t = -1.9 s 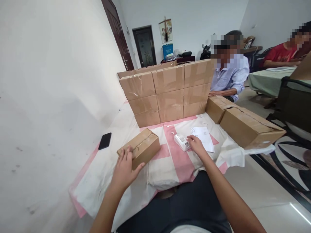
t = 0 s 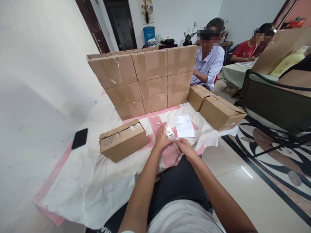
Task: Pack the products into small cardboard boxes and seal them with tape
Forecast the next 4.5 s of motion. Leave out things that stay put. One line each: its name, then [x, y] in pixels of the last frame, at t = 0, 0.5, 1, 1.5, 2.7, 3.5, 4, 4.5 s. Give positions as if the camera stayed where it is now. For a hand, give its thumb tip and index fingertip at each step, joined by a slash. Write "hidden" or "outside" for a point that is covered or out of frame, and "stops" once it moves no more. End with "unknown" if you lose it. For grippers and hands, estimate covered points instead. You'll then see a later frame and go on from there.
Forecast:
strip of clear tape: [175, 140] [175, 142] [174, 143] [176, 148] [179, 153] [177, 153] [177, 154] [178, 159]
right hand: [174, 141]/[177, 144] [172, 140]/[177, 145] [172, 142]/[180, 150] [175, 150]/[182, 157] [184, 163]/[192, 174] [181, 166]/[188, 176] [181, 165]/[185, 175] [181, 169]/[187, 180]

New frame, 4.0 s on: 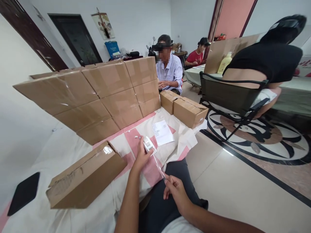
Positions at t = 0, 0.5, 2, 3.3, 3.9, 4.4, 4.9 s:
small cardboard box with torn flap: [86, 177] [86, 177] [99, 162] [112, 165] [114, 164] stops
white tape dispenser: [148, 145] [149, 146] [134, 152] stops
strip of clear tape: [158, 166] [160, 172] [64, 142] [92, 152] [81, 157] [90, 153] [95, 152]
left hand: [152, 149]/[143, 136] [153, 155]/[144, 137] [104, 174]/[98, 163] [89, 169]/[99, 155] [97, 165]/[94, 155] [98, 165]/[95, 156] [98, 165]/[97, 156]
right hand: [164, 178]/[171, 188] [165, 183]/[174, 192] [71, 143]/[84, 137] [94, 143]/[107, 141] [79, 148]/[97, 141] [83, 148]/[97, 143] [93, 146]/[106, 141]

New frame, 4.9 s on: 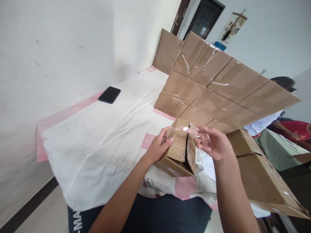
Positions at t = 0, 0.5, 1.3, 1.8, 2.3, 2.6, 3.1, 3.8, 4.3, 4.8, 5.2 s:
small cardboard box with torn flap: [179, 148] [179, 149] [178, 148] [178, 149] [180, 149] [180, 147] [179, 147] [178, 148] [187, 149] [183, 148] [181, 146]
strip of clear tape: [184, 129] [186, 131] [187, 132] [187, 133] [188, 136] [185, 135] [186, 136] [185, 136] [190, 140] [196, 144] [189, 142]
left hand: [172, 138]/[173, 129] [173, 139]/[173, 128] [172, 138]/[173, 129] [173, 138]/[175, 130] [172, 137]/[176, 133] [173, 139]/[176, 129] [171, 140]/[174, 129] [171, 140]/[173, 129] [176, 161]/[177, 135] [172, 153]/[170, 136] [170, 149]/[168, 135]
right hand: [202, 130]/[208, 135] [204, 131]/[208, 137] [204, 133]/[210, 140] [205, 132]/[210, 140] [205, 140]/[211, 147] [200, 141]/[206, 147] [203, 143]/[216, 150] [194, 150]/[198, 157] [196, 152]/[198, 159] [201, 155]/[201, 162] [189, 152]/[187, 159]

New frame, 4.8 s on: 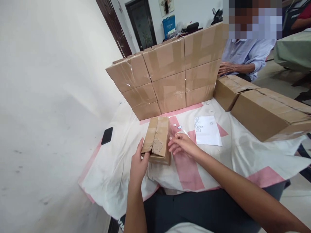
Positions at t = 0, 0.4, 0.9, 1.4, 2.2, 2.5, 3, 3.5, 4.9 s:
right hand: [168, 137]/[176, 141] [168, 138]/[170, 144] [171, 134]/[178, 139] [171, 137]/[180, 141] [168, 136]/[173, 146] [169, 137]/[173, 145] [171, 138]/[176, 142] [167, 137]/[172, 150] [166, 150]/[163, 132]

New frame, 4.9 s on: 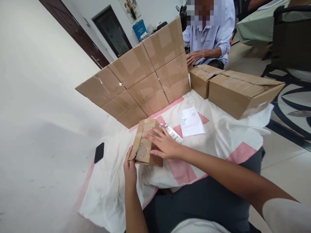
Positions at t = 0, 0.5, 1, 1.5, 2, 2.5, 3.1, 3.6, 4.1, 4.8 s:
small cardboard box with torn flap: [147, 142] [146, 144] [145, 142] [135, 144] [125, 144] stops
strip of clear tape: hidden hidden [144, 135] [133, 138] [126, 139] stops
white label sheet: [191, 122] [191, 122] [191, 122] [191, 122] [188, 125] [193, 122] [187, 121] [169, 125] [181, 122] [182, 126]
left hand: [133, 156]/[131, 146] [133, 155]/[132, 146] [147, 163]/[125, 148] [129, 160]/[128, 151] [152, 153]/[146, 149] [164, 126]/[163, 121] [167, 129]/[166, 125] [163, 126]/[159, 122] [165, 128]/[166, 125] [167, 129]/[168, 125]
right hand: [150, 153]/[144, 135] [140, 146]/[133, 131] [157, 138]/[151, 121] [178, 115]/[186, 105] [180, 121]/[181, 114] [181, 118]/[177, 112] [180, 117]/[178, 113] [167, 125]/[163, 123] [168, 125]/[170, 128] [170, 126]/[174, 131]

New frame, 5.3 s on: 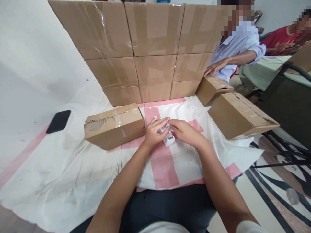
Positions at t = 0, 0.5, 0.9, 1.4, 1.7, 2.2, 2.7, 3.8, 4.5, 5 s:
small cardboard box with torn flap: [115, 127] [115, 127] [115, 127] [115, 127] [115, 127] [115, 127] [115, 127] [115, 127] [120, 126] [121, 132]
white label sheet: [168, 125] hidden hidden hidden hidden [165, 124] [166, 123] [178, 121] stops
small white sticker: hidden hidden hidden hidden hidden hidden hidden [166, 125] [155, 133] [141, 133]
left hand: [168, 127]/[171, 119] [167, 125]/[170, 119] [167, 125]/[169, 120] [166, 125]/[169, 120] [165, 123]/[168, 121] [164, 123]/[167, 122] [162, 120]/[161, 119] [166, 124]/[165, 122] [121, 120]/[119, 110] [112, 140]/[120, 131]
right hand: [172, 126]/[167, 131] [173, 126]/[164, 128] [173, 126]/[165, 128] [173, 127]/[163, 127] [172, 127]/[164, 129] [172, 128]/[167, 131] [172, 127]/[168, 132] [167, 121]/[167, 127] [157, 135]/[159, 135] [146, 147]/[144, 147]

